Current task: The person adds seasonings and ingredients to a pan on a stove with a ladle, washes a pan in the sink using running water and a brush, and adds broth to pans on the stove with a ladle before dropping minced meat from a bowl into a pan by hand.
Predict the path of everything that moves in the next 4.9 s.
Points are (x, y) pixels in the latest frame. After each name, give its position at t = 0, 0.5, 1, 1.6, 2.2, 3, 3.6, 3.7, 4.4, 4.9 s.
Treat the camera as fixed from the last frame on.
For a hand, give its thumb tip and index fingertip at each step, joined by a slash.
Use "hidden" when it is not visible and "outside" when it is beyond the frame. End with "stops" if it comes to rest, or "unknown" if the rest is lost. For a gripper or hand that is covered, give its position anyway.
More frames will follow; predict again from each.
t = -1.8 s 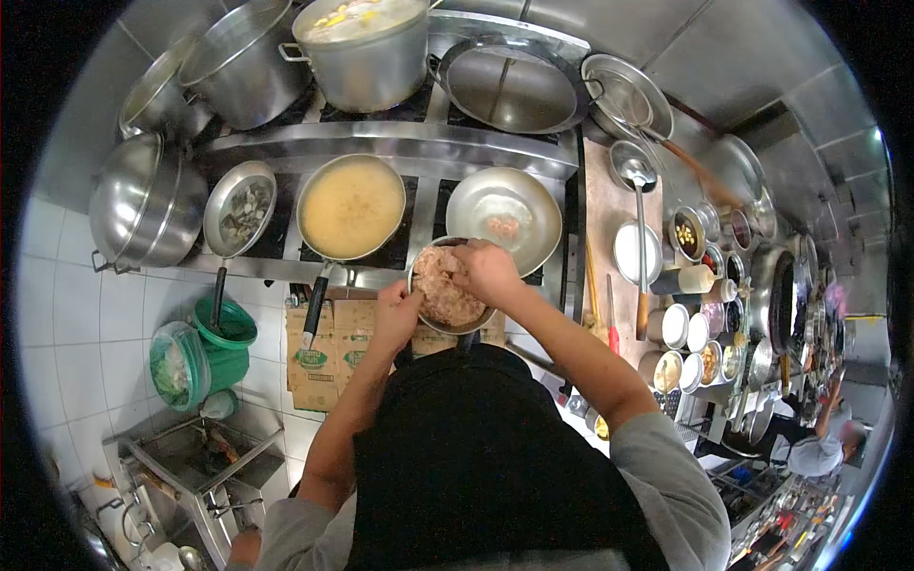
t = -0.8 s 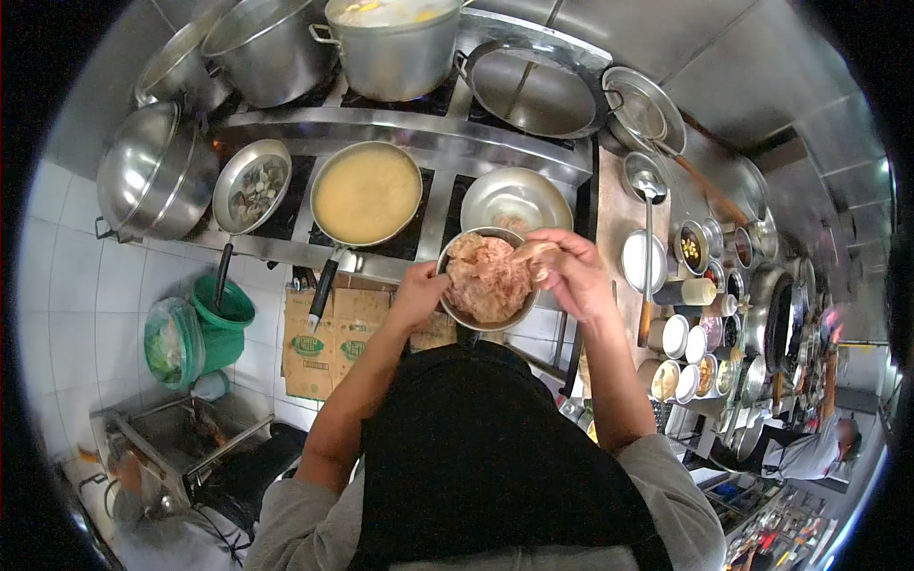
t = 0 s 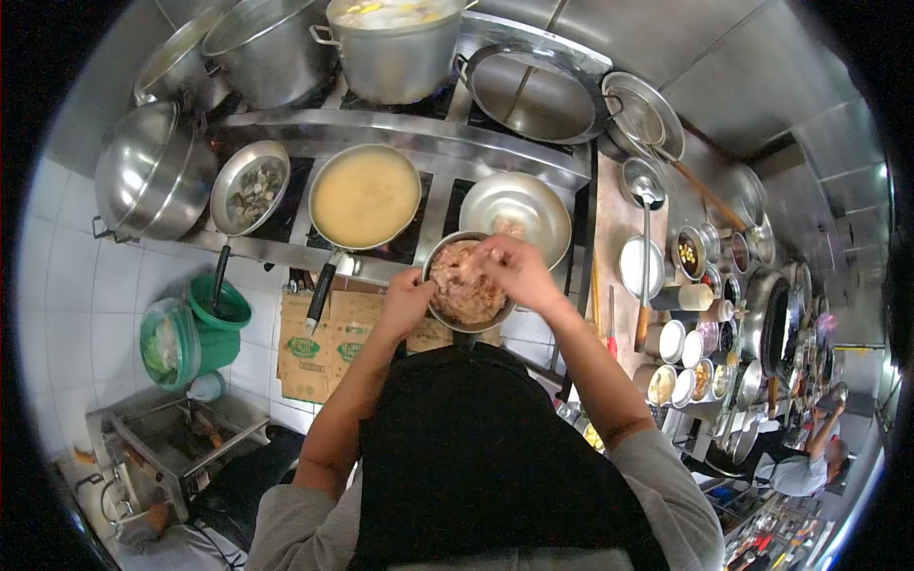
steel bowl of minced meat: (468, 283) (464, 279) (448, 276) (450, 277) (460, 276) (446, 311) (443, 296) (440, 280) (432, 261) (435, 260)
small lump of minced meat: (478, 263) (507, 265) (544, 231) (531, 236) (513, 242) (513, 242) (513, 242) (513, 242) (513, 242) hidden
small lump of minced meat: hidden hidden hidden hidden hidden hidden hidden hidden (458, 269) (512, 242)
left hand: (433, 282)/(437, 285) (428, 278)/(433, 281) (409, 281)/(418, 279) (412, 277)/(417, 279) (421, 273)/(426, 278) (407, 295)/(423, 264) (413, 283)/(420, 256) (408, 275)/(410, 247) (403, 266)/(399, 238) (402, 265)/(399, 239)
right hand: (478, 267)/(480, 257) (514, 271)/(506, 261) (549, 227)/(539, 227) (506, 241)/(506, 218) (496, 265)/(481, 260) (490, 313)/(476, 294) (475, 311)/(459, 287) (472, 316)/(462, 289) (458, 299)/(460, 274) (528, 222)/(505, 227)

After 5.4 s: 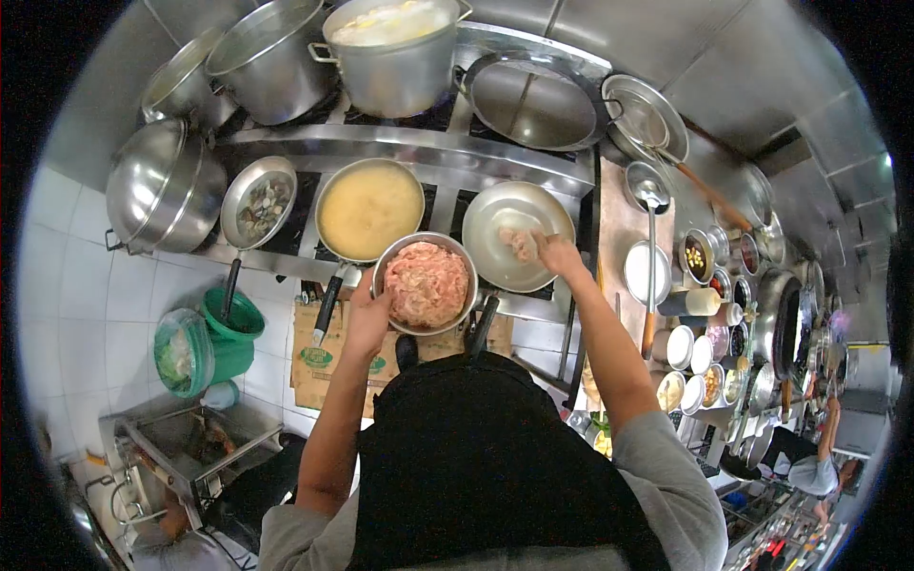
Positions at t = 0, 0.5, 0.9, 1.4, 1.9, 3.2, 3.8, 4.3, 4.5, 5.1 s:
steel bowl of minced meat: (424, 284) (426, 276) (437, 267) (432, 271) (444, 270) (448, 287) (459, 296) (454, 295) (449, 292) (445, 284)
small lump of minced meat: (531, 246) (523, 248) (513, 251) (513, 251) hidden hidden hidden hidden hidden hidden
small lump of minced meat: hidden hidden hidden (452, 285) (498, 266) (545, 233) (537, 239) (537, 239) (537, 239) hidden
small lump of minced meat: hidden hidden hidden hidden hidden hidden hidden hidden (487, 287) (531, 244)
left hand: (392, 288)/(392, 265) (397, 279)/(394, 257) (410, 272)/(408, 247) (406, 276)/(404, 254) (417, 274)/(415, 252) (421, 285)/(420, 266) (434, 292)/(438, 267) (429, 285)/(434, 268) (423, 284)/(427, 270) (415, 278)/(420, 264)
right hand: (533, 249)/(538, 239) (509, 247)/(511, 234) (459, 299)/(459, 277) (451, 296)/(456, 290) (509, 243)/(494, 243) (538, 235)/(539, 230) (480, 279)/(462, 269) (486, 285)/(474, 271) (491, 299)/(489, 289) (533, 231)/(525, 229)

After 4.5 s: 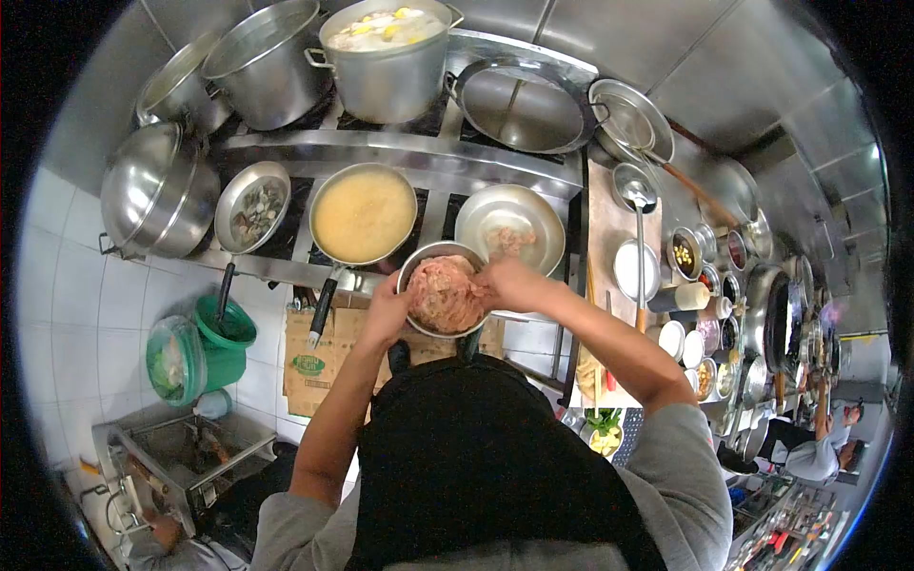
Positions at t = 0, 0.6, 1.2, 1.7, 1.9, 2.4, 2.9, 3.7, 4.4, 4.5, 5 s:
steel bowl of minced meat: (444, 290) (441, 282) (444, 268) (444, 265) (446, 265) (444, 276) (435, 280) (439, 282) (434, 284) stops
small lump of minced meat: (481, 284) (523, 243) hidden hidden hidden hidden hidden hidden hidden hidden hidden
small lump of minced meat: hidden hidden hidden (467, 262) (476, 241) (527, 231) (516, 223) (516, 223) (516, 223) (516, 223) hidden
small lump of minced meat: hidden hidden hidden hidden hidden hidden hidden hidden hidden (458, 290) (525, 249)
left hand: (419, 283)/(423, 269) (411, 276)/(416, 263) (419, 271)/(418, 252) (418, 271)/(418, 244) (415, 273)/(416, 245) (416, 277)/(414, 254) (408, 281)/(407, 260) (407, 290)/(409, 258) (403, 291)/(408, 262) (401, 293)/(405, 262) (394, 294)/(399, 265)
right hand: (485, 296)/(484, 287) (524, 230)/(517, 229) (470, 276)/(469, 258) (464, 277)/(461, 260) (476, 255)/(469, 242) (535, 215)/(517, 223) (529, 241)/(533, 233) (459, 290)/(445, 271) (460, 299)/(455, 274) (459, 301)/(458, 280) (533, 236)/(519, 230)

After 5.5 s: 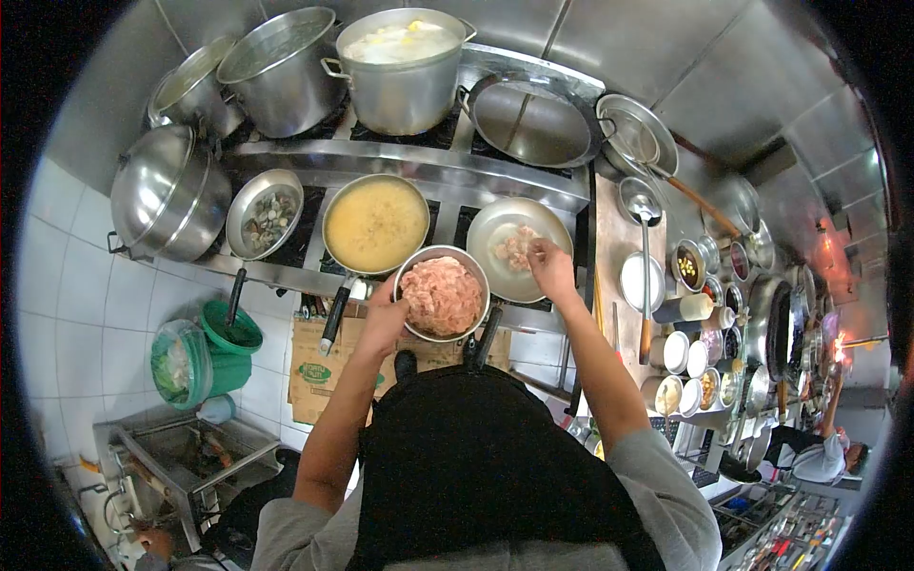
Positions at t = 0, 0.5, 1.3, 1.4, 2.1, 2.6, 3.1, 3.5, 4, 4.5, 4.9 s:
steel bowl of minced meat: (441, 294) (452, 292) (457, 299) (461, 297) (449, 294) (444, 298) (443, 297) (459, 292) (465, 292) (470, 292) (454, 288)
small lump of minced meat: hidden hidden (483, 268) (473, 270) (501, 266) (546, 256) (534, 253) hidden hidden hidden hidden
small lump of minced meat: hidden hidden hidden hidden hidden hidden hidden hidden (475, 284) (511, 264) (546, 258)
left hand: (408, 301)/(413, 272) (421, 300)/(428, 270) (423, 304)/(432, 272) (427, 304)/(436, 271) (417, 298)/(424, 269) (412, 303)/(415, 276) (411, 301)/(415, 273) (429, 294)/(439, 266) (433, 297)/(442, 267) (437, 297)/(445, 269) (420, 297)/(426, 266)
right hand: (518, 259)/(526, 248) (459, 309)/(455, 289) (482, 264)/(474, 263) (475, 276)/(471, 266) (499, 250)/(486, 255) (540, 246)/(537, 253) (526, 257)/(531, 243) (466, 295)/(466, 271) (475, 302)/(479, 286) (522, 248)/(506, 245) (541, 254)/(535, 260)

